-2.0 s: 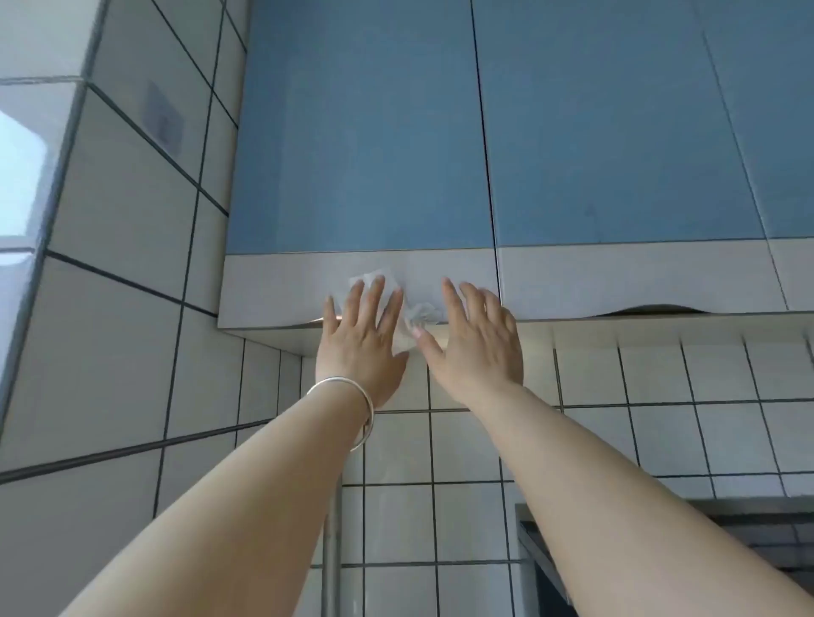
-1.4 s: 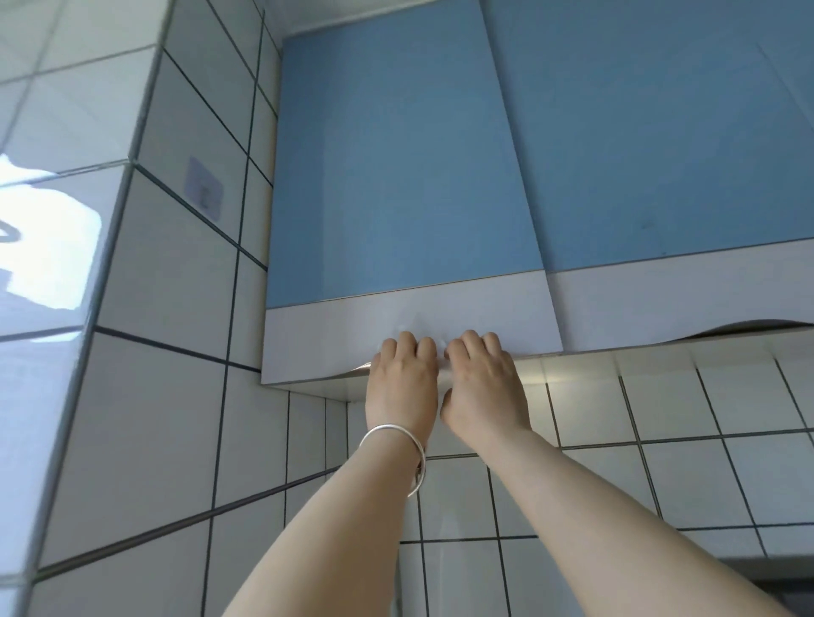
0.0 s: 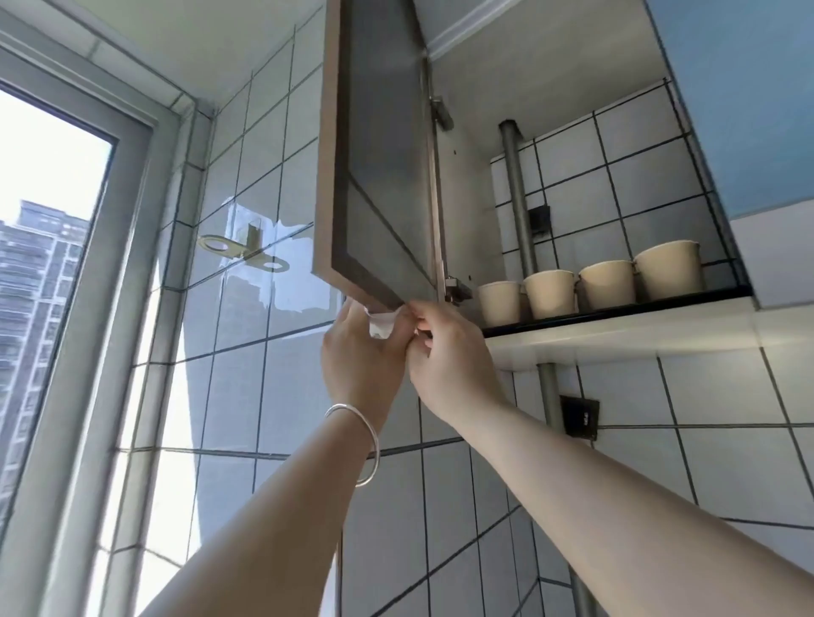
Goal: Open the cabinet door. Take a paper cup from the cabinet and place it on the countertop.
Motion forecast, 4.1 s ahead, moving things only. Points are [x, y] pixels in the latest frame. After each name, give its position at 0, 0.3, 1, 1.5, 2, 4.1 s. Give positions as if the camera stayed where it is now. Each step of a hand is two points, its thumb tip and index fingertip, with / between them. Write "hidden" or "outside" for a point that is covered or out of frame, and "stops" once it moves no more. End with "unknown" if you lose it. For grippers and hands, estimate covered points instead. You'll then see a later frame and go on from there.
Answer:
blue cabinet door: [382, 153] [352, 160] [342, 195] [367, 244] [367, 244] hidden
left hand: [402, 306]/[389, 318] [371, 311]/[364, 326] [376, 341]/[336, 339] [582, 321]/[561, 304] [614, 285]/[608, 283] unknown
right hand: [419, 330]/[398, 310] [387, 337]/[372, 308] [395, 350]/[394, 295] [615, 304]/[626, 273] [646, 276]/[677, 263] unknown

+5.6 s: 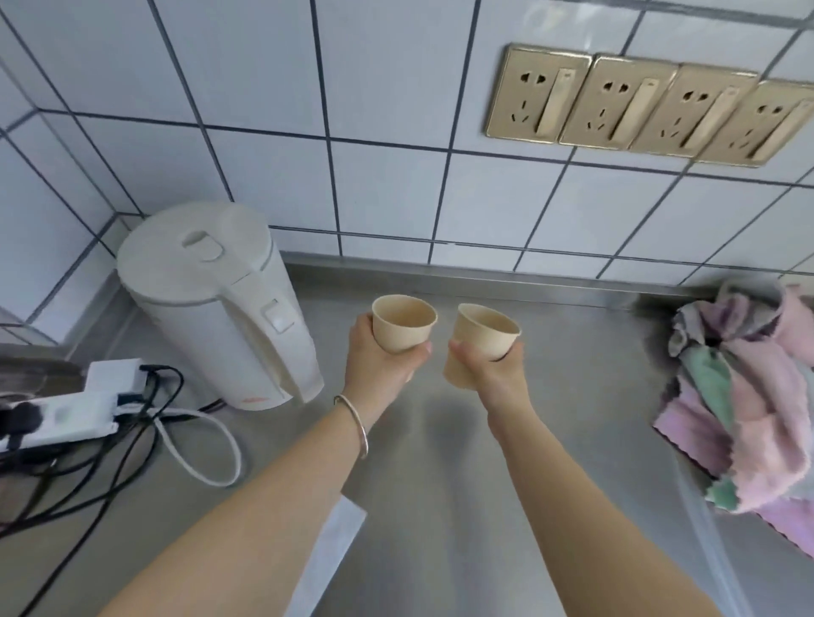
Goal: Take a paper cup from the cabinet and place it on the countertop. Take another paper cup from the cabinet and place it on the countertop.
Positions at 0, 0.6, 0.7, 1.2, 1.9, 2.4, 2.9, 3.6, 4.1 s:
tan paper cup: [402, 331] [403, 299] stops
tan paper cup: [481, 343] [459, 303] [458, 303] stops
left hand: [434, 346]/[394, 320] [424, 312]/[393, 283] [423, 313]/[390, 284] [449, 368]/[440, 358] unknown
right hand: [449, 343]/[478, 326] [439, 318]/[467, 291] [440, 319]/[467, 293] [502, 355]/[516, 349] unknown

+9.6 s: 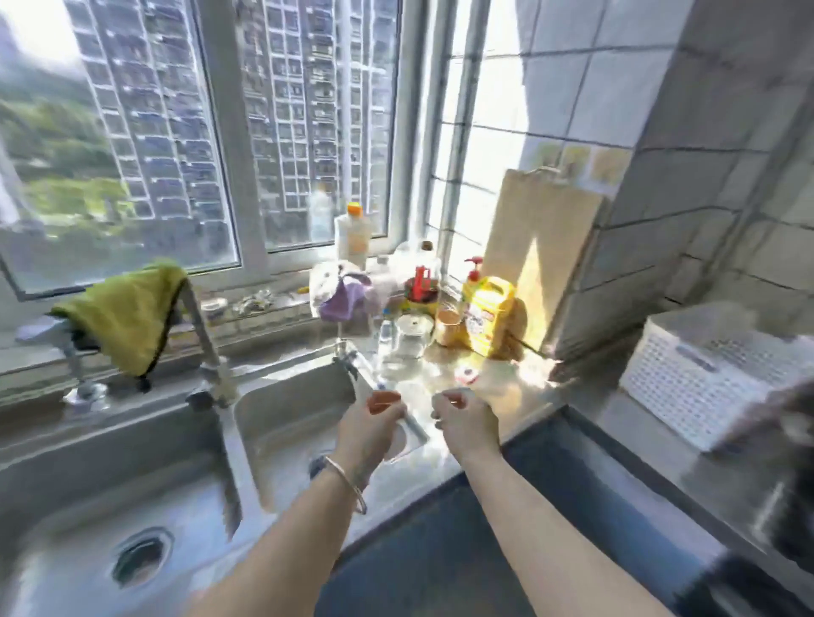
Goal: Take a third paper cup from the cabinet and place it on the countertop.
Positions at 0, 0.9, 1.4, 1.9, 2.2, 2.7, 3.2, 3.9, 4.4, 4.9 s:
tan paper cup: hidden outside outside outside outside outside outside [636, 158] [408, 343] outside
tan paper cup: hidden outside outside outside outside outside outside [772, 146] [474, 330] outside
left hand: [401, 408]/[401, 400] outside outside outside outside outside outside unknown
right hand: [437, 395]/[433, 399] outside outside outside outside outside outside [762, 114]/[764, 122] [456, 306]/[447, 307] outside

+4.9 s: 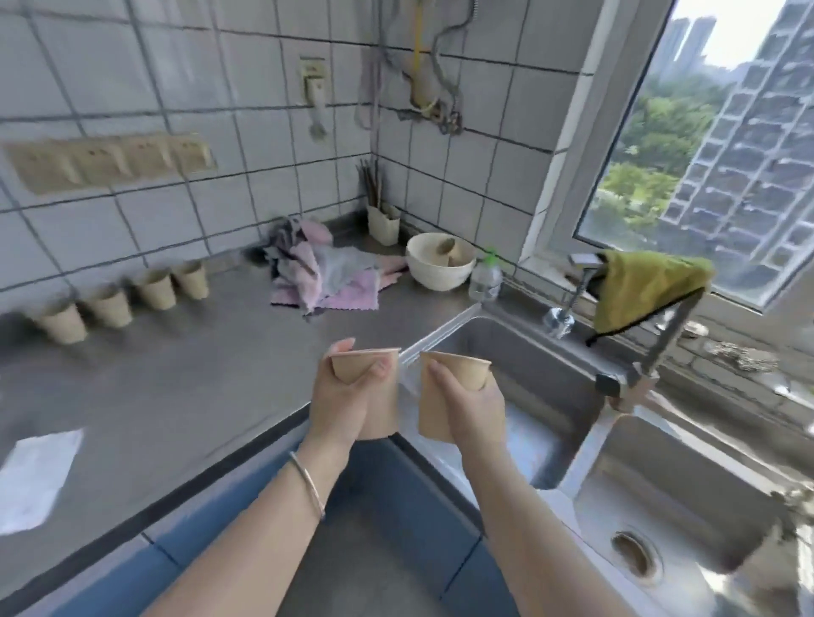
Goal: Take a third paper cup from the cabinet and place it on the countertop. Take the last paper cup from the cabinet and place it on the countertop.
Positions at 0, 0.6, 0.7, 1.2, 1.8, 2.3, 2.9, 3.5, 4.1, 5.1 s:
tan paper cup: [368, 391] [127, 372] [100, 370] [56, 350] [66, 345] stops
tan paper cup: [449, 394] [197, 341] [171, 338] [111, 318] stops
left hand: [384, 355]/[357, 337] [130, 324]/[90, 338] [99, 320]/[79, 338] [66, 319]/[57, 334] [90, 339]/[44, 337] [93, 367]/[47, 377] [347, 335]/[347, 329] [681, 510]/[688, 506] unknown
right hand: [426, 360]/[446, 365] [162, 322]/[182, 322] [136, 321]/[156, 317] [86, 322]/[112, 304] [93, 327]/[113, 305] [138, 340]/[160, 326] [360, 345]/[369, 346] [708, 552]/[722, 563] unknown

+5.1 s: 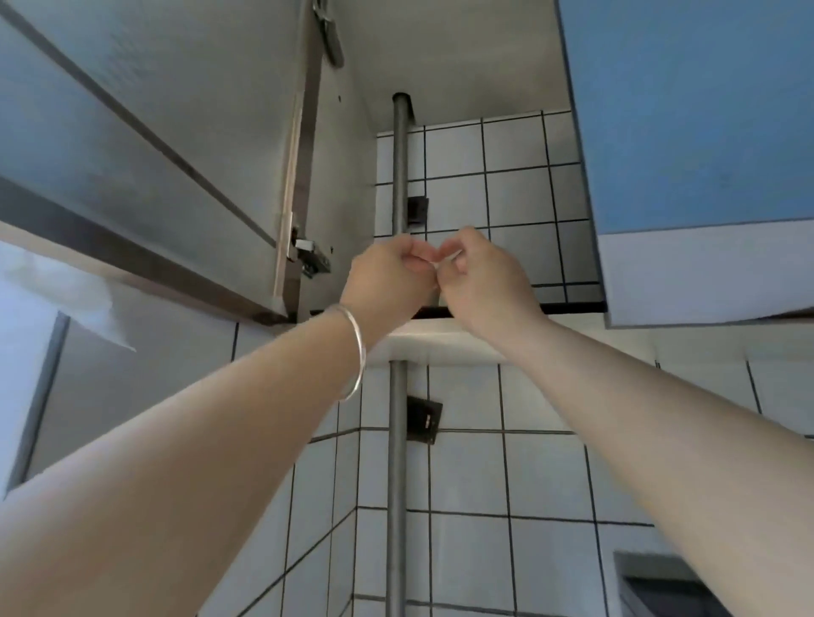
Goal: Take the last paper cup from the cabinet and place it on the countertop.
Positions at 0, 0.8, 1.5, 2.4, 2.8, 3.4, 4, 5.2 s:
tan paper cup: hidden [385, 295] [383, 228] hidden hidden hidden hidden hidden
tan paper cup: hidden [419, 296] [433, 235] hidden hidden hidden hidden hidden
left hand: [435, 263]/[444, 260] [392, 290]/[372, 279] [403, 201]/[355, 181] unknown
right hand: [442, 255]/[434, 252] [412, 280]/[432, 280] [430, 199]/[452, 197] unknown

